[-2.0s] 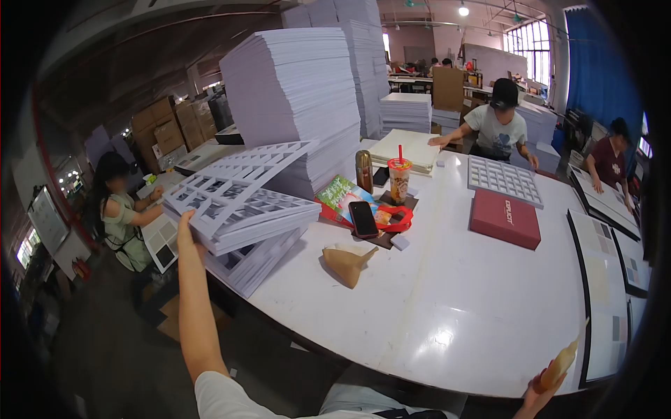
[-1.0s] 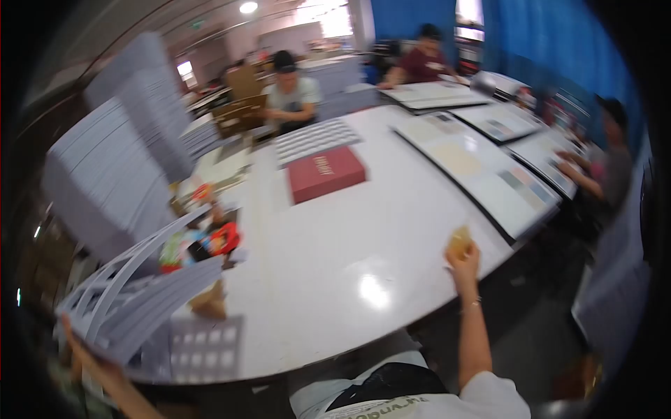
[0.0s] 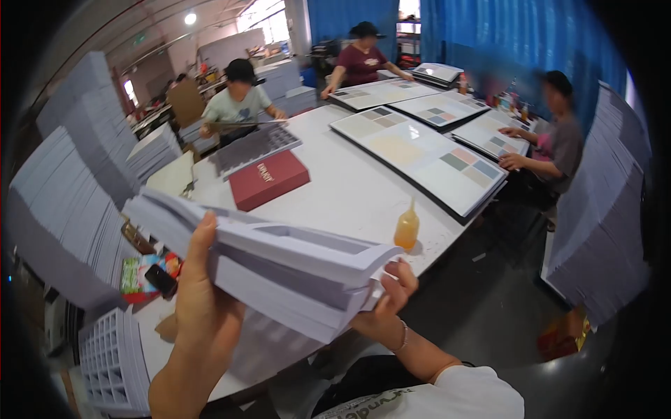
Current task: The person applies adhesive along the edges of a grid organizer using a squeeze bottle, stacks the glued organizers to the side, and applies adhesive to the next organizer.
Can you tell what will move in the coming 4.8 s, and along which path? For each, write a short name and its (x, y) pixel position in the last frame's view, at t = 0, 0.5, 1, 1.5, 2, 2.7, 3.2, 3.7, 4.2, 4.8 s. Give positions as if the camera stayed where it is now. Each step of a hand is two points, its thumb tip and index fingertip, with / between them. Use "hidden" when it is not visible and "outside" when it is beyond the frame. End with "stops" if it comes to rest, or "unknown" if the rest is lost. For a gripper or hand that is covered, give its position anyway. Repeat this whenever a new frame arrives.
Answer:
stack of white grid organizer sheets: (275, 267) (288, 243) (278, 234) (286, 237) (276, 261) (294, 284) (291, 277) (283, 279) (276, 277) (271, 277)
squeeze bottle of yellow glue: (406, 228) (406, 228) (406, 228) (406, 228) (406, 228) (406, 228) (410, 226) (384, 212) (332, 176) (320, 181)
left hand: (208, 218)/(224, 216) (225, 214)/(251, 220) (178, 254)/(189, 249) (208, 242)/(215, 234) (201, 282)/(211, 288) (219, 294)/(224, 299) (244, 351)/(224, 319) (258, 362)/(222, 331) (266, 362)/(227, 344) (270, 367)/(238, 346)
right hand: (339, 298)/(382, 271) (363, 291)/(401, 260) (354, 271)/(371, 245) (380, 291)/(385, 269) (364, 223)/(361, 241) (406, 252)/(425, 237) (403, 235)/(407, 229) (381, 216)/(394, 206) (326, 176)/(338, 151) (310, 180)/(326, 163)

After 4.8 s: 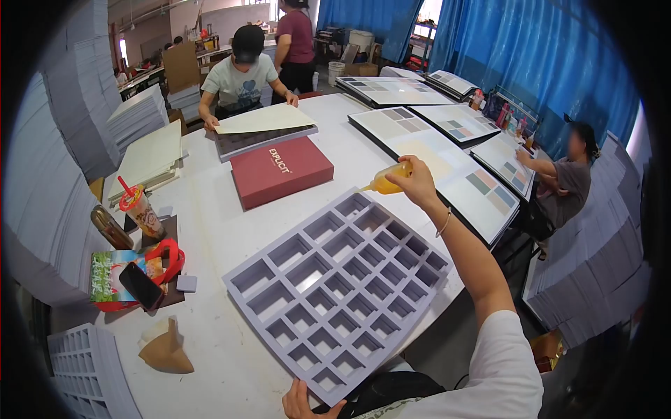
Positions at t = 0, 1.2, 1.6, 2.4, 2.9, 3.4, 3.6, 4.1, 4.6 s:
stack of white grid organizer sheets: (338, 290) (328, 293) (325, 294) (319, 306) (338, 294) (335, 293) (326, 293) (329, 296) (341, 296)
squeeze bottle of yellow glue: (389, 179) (369, 207) (319, 249) (257, 297) (435, 243) (422, 254) (396, 282) (285, 361) (473, 284)
right hand: (387, 176)/(400, 160) (380, 201)/(392, 195) (342, 230)/(355, 221) (322, 245)/(314, 248) (442, 229)/(451, 224) (429, 241)/(438, 234) (409, 263)/(420, 252) (334, 325)/(345, 306) (486, 270)/(485, 266)

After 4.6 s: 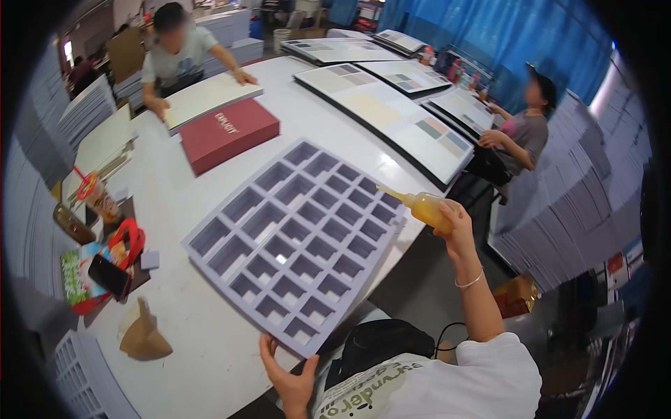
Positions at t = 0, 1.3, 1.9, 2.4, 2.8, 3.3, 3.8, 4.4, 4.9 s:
squeeze bottle of yellow glue: (428, 209) (412, 186) (431, 201) (433, 200) (418, 230) (369, 299) (440, 231) (451, 223) (420, 290)
left hand: (316, 356)/(264, 338) (289, 360)/(288, 348) (290, 359)/(288, 347) (294, 367)/(290, 354) (295, 361)/(293, 349) (295, 365)/(294, 353) (280, 361)/(286, 347) (276, 355)/(289, 343) (278, 351)/(288, 341)
right hand: (443, 204)/(442, 202) (419, 178)/(424, 175) (443, 193)/(440, 195) (439, 194)/(444, 190) (425, 226)/(431, 216) (374, 301)/(381, 279) (453, 226)/(453, 221) (457, 219)/(462, 212) (425, 293)/(433, 273)

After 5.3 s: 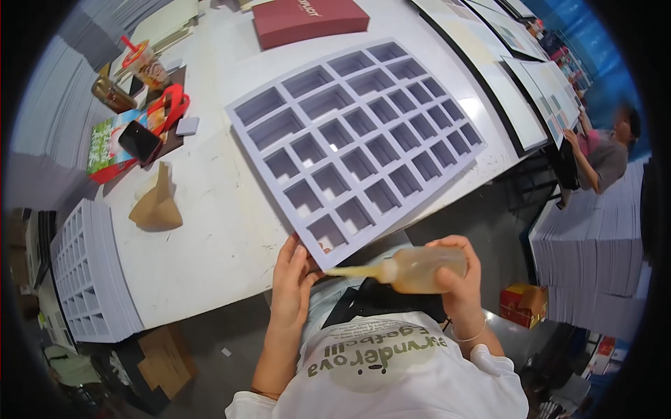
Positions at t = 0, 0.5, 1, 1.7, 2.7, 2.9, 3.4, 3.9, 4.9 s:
stack of white grid organizer sheets: (354, 141) (333, 162) (315, 162) stops
squeeze bottle of yellow glue: (419, 270) (404, 120) (272, 56) (238, 153) (316, 125) (318, 159) (390, 68) (412, 132) (477, 124)
left hand: (297, 247)/(307, 233) (213, 239)/(224, 227) (232, 264)/(209, 259) (239, 256)/(211, 251) (240, 258)/(218, 255) stops
right hand: (438, 274)/(441, 243) (428, 115)/(426, 89) (272, 49)/(285, 33) (237, 151)/(242, 125) (322, 122)/(324, 98) (325, 145)/(323, 122) (397, 62)/(401, 52) (422, 128)/(420, 106) (489, 122)/(486, 110)

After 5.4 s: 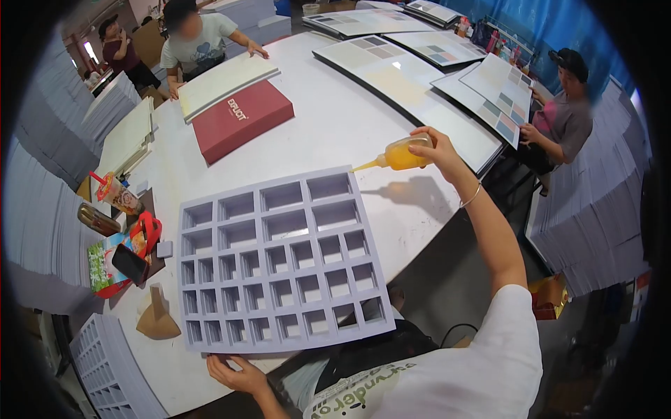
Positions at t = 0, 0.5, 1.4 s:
squeeze bottle of yellow glue: (406, 154) (435, 232) (419, 220)
left hand: (229, 356)/(213, 354) (227, 356)/(212, 353) (258, 354)/(230, 305)
right hand: (410, 148)/(412, 137) (441, 230)/(438, 210) (434, 213)/(416, 209)

